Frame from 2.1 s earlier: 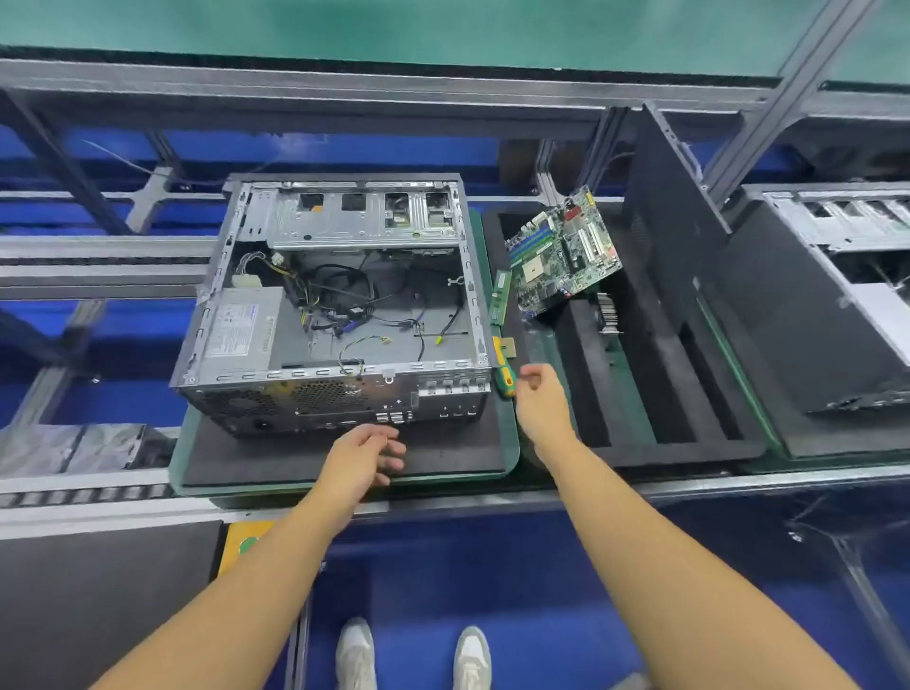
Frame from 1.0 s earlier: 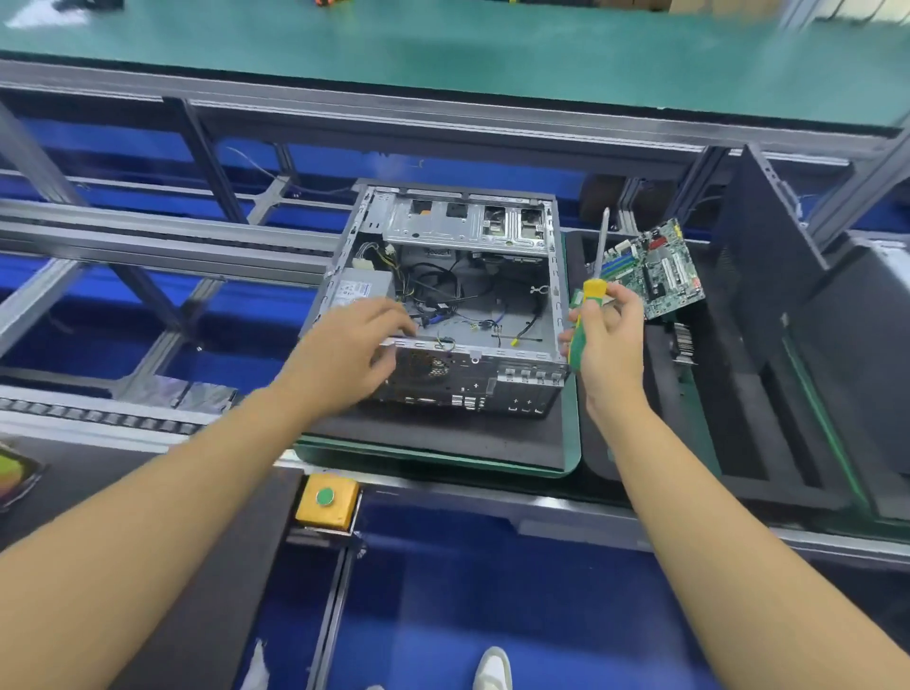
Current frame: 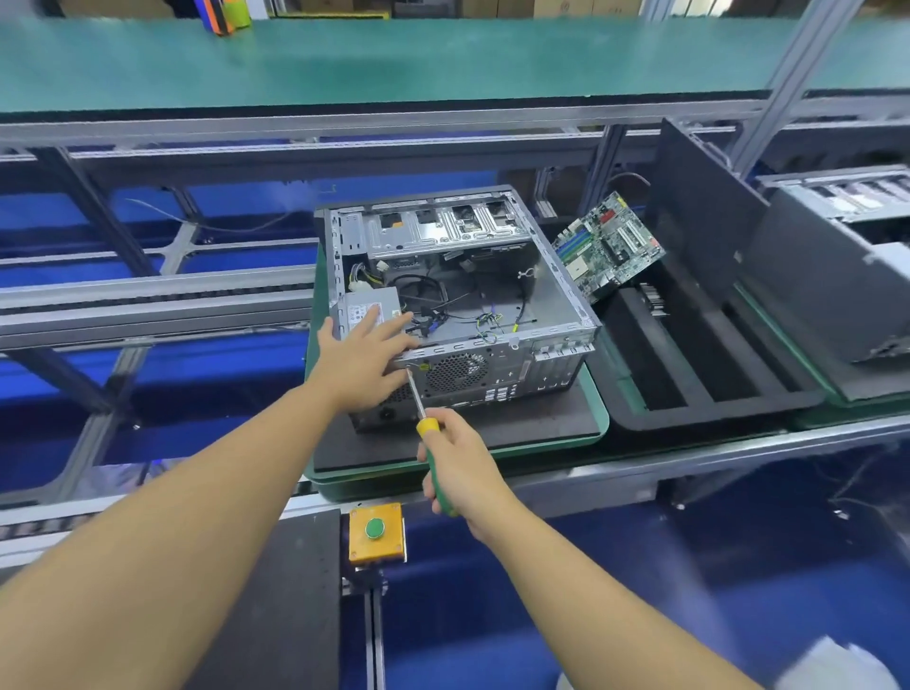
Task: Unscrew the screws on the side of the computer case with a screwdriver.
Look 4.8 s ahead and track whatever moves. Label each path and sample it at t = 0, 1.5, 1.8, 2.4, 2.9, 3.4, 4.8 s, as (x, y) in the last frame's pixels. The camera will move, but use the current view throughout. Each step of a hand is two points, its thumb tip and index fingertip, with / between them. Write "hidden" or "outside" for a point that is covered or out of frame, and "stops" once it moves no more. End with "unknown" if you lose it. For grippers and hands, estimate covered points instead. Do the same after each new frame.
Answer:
green and yellow screwdriver: (429, 434) (426, 444) (430, 443) (434, 438) (433, 440) (430, 444) (421, 451)
left hand: (407, 368)/(419, 342) (404, 370)/(419, 346) (404, 370)/(419, 341) (406, 371)/(420, 342) (407, 369)/(420, 341) (398, 372)/(421, 342) (415, 385)/(420, 387)
right hand: (430, 433)/(417, 410) (423, 435)/(402, 451) (410, 434)/(417, 443) (416, 427)/(421, 446) (413, 432)/(419, 444) (408, 437)/(416, 441) (411, 450)/(409, 457)

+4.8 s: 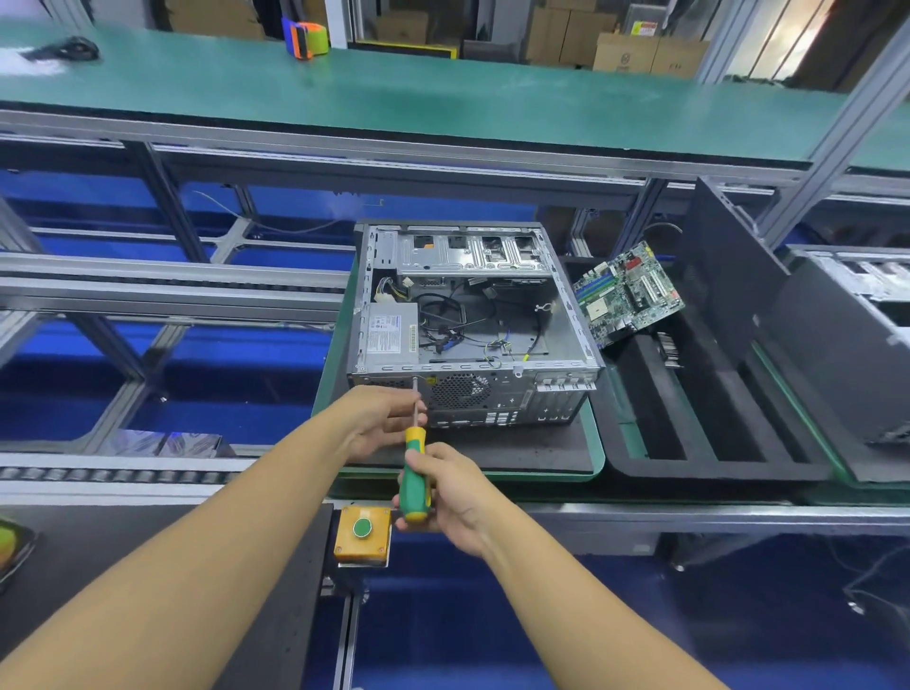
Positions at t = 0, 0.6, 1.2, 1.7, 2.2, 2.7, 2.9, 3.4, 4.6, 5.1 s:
green and yellow screwdriver: (415, 458) (421, 453) (422, 455) (425, 457) (416, 454) (465, 430) (482, 390) (603, 391) (632, 359) (489, 467)
left hand: (420, 397)/(424, 400) (419, 379)/(424, 387) (436, 395)/(430, 397) (423, 387)/(424, 389) (421, 379)/(425, 390) (391, 399)/(382, 403) (422, 388)/(432, 398) (584, 382)/(592, 382) (417, 393)/(426, 332) (383, 398)/(416, 337)
right hand: (406, 456)/(403, 462) (402, 453)/(405, 458) (402, 447)/(409, 452) (403, 455)/(411, 457) (395, 443)/(403, 450) (449, 425)/(440, 421) (464, 385)/(459, 376) (576, 370)/(563, 373) (628, 351)/(607, 351) (479, 455)/(475, 466)

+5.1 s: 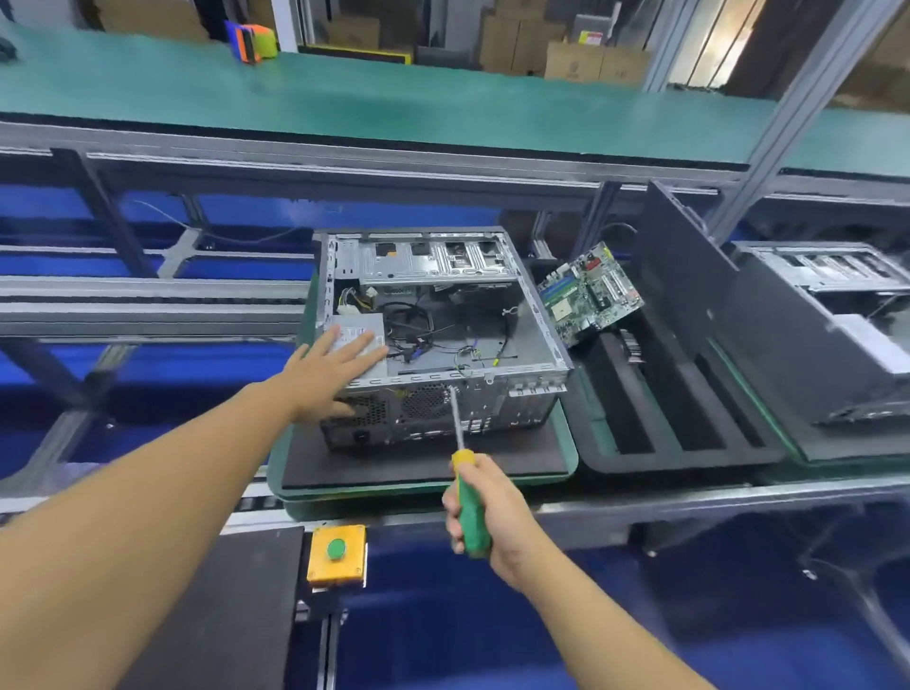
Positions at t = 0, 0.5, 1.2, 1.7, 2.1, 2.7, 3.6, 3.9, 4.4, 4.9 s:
green and yellow screwdriver: (465, 475) (360, 499) (352, 498) (350, 497) (346, 507) (344, 505) (340, 509) stops
left hand: (351, 411)/(381, 346) (317, 400)/(380, 345) (316, 399)/(381, 345) (315, 398)/(381, 344) (316, 395)/(382, 343) (315, 394)/(383, 343) (317, 393)/(382, 345) (329, 369)/(315, 314) (356, 472)/(341, 481) (352, 470)/(343, 468)
right hand: (453, 464)/(451, 475) (362, 493)/(351, 477) (354, 490)/(344, 472) (353, 491)/(344, 472) (342, 495)/(317, 502) (337, 502)/(330, 511) (333, 497)/(335, 514) (339, 506)/(332, 515) (344, 499)/(323, 520) (322, 530)/(333, 534)

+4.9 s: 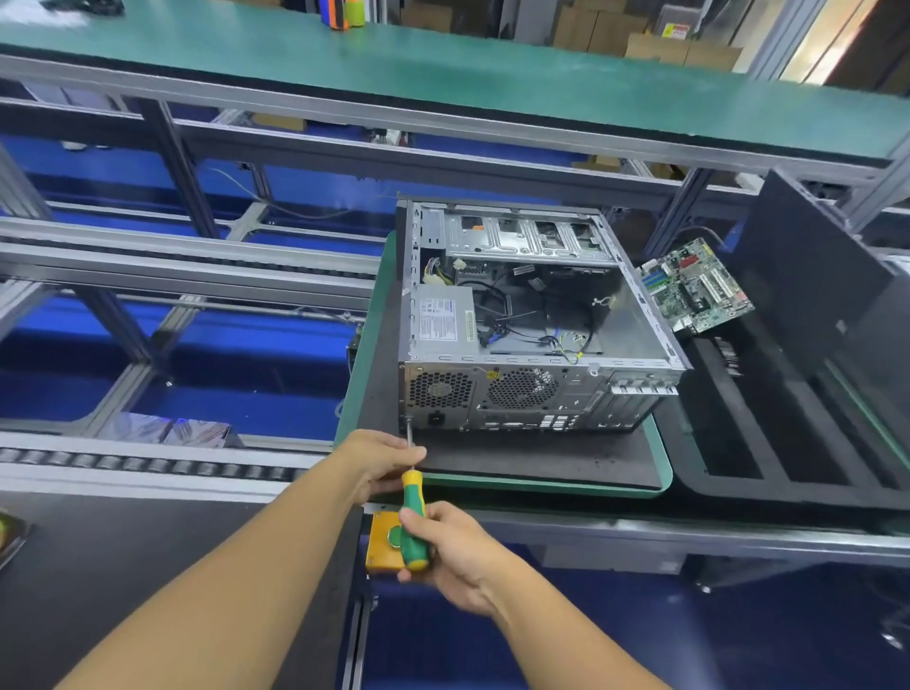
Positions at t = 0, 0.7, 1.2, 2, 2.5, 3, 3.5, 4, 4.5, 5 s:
green and yellow screwdriver: (412, 498) (414, 503) (409, 498) (420, 495) (415, 502) (412, 500) (415, 500) (416, 500) (468, 503) (826, 442)
left hand: (427, 454)/(415, 451) (416, 453)/(410, 449) (420, 450)/(411, 443) (415, 441)/(416, 436) (415, 426)/(413, 432) (411, 422)/(418, 428) (423, 429)/(418, 437) (415, 432)/(414, 434) (402, 422)/(417, 430) (711, 443)/(711, 450)
right hand: (396, 515)/(405, 521) (416, 502)/(398, 514) (409, 497)/(390, 509) (402, 496)/(408, 501) (407, 480)/(395, 500) (400, 493)/(411, 497) (408, 491)/(410, 490) (401, 492)/(410, 497) (450, 507)/(459, 507) (800, 426)/(815, 437)

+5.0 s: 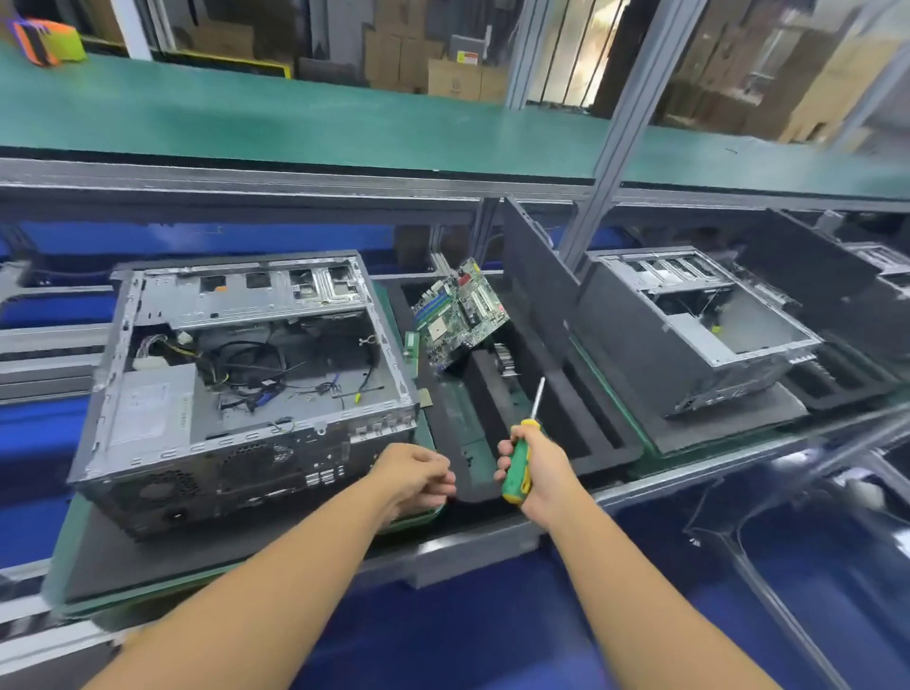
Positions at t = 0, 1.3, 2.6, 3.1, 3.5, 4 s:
green and yellow screwdriver: (525, 444) (286, 509) (113, 582) (90, 599) (87, 601) (107, 570)
left hand: (446, 466)/(450, 472) (151, 496)/(201, 408) (134, 486)/(162, 410) (122, 487)/(144, 400) (111, 480)/(143, 399) (111, 481)/(141, 404)
right hand: (509, 433)/(514, 442) (277, 484)/(256, 503) (98, 567)/(85, 555) (73, 583)/(54, 596) (69, 573)/(53, 613) (82, 564)/(85, 596)

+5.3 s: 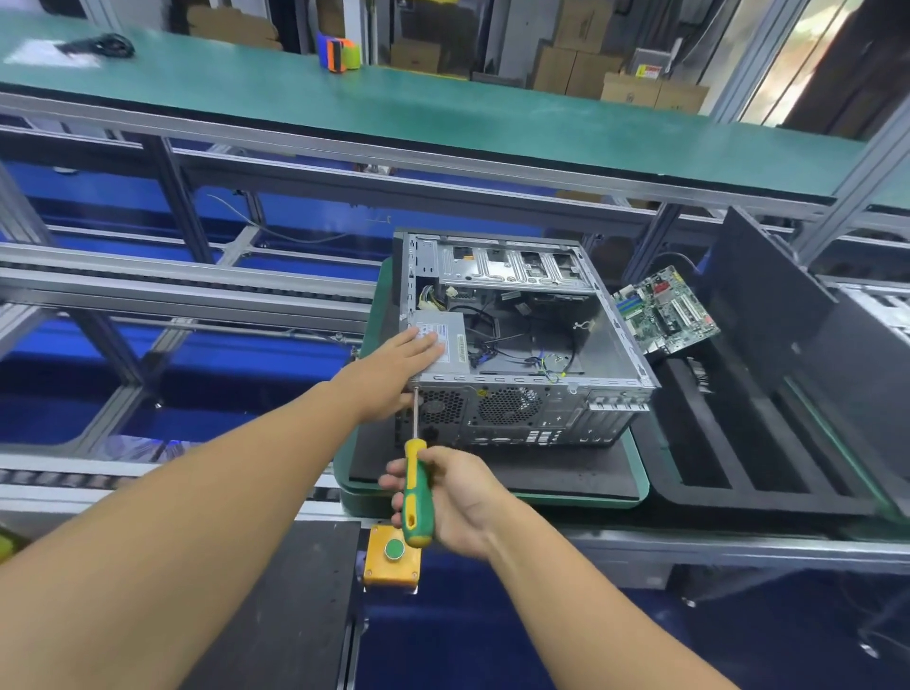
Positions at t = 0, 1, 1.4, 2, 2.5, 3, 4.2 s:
green and yellow screwdriver: (417, 469) (423, 470) (419, 471) (414, 473) (421, 472) (426, 470) (662, 430)
left hand: (409, 391)/(440, 337) (412, 390)/(439, 336) (399, 395)/(432, 339) (437, 413)/(419, 421) (432, 409)/(426, 416) (418, 400)/(423, 406) (578, 429)/(583, 437)
right hand: (412, 455)/(392, 471) (405, 456)/(409, 466) (421, 454)/(396, 468) (410, 450)/(389, 459) (400, 472)/(404, 480) (407, 465)/(409, 469) (640, 415)/(638, 415)

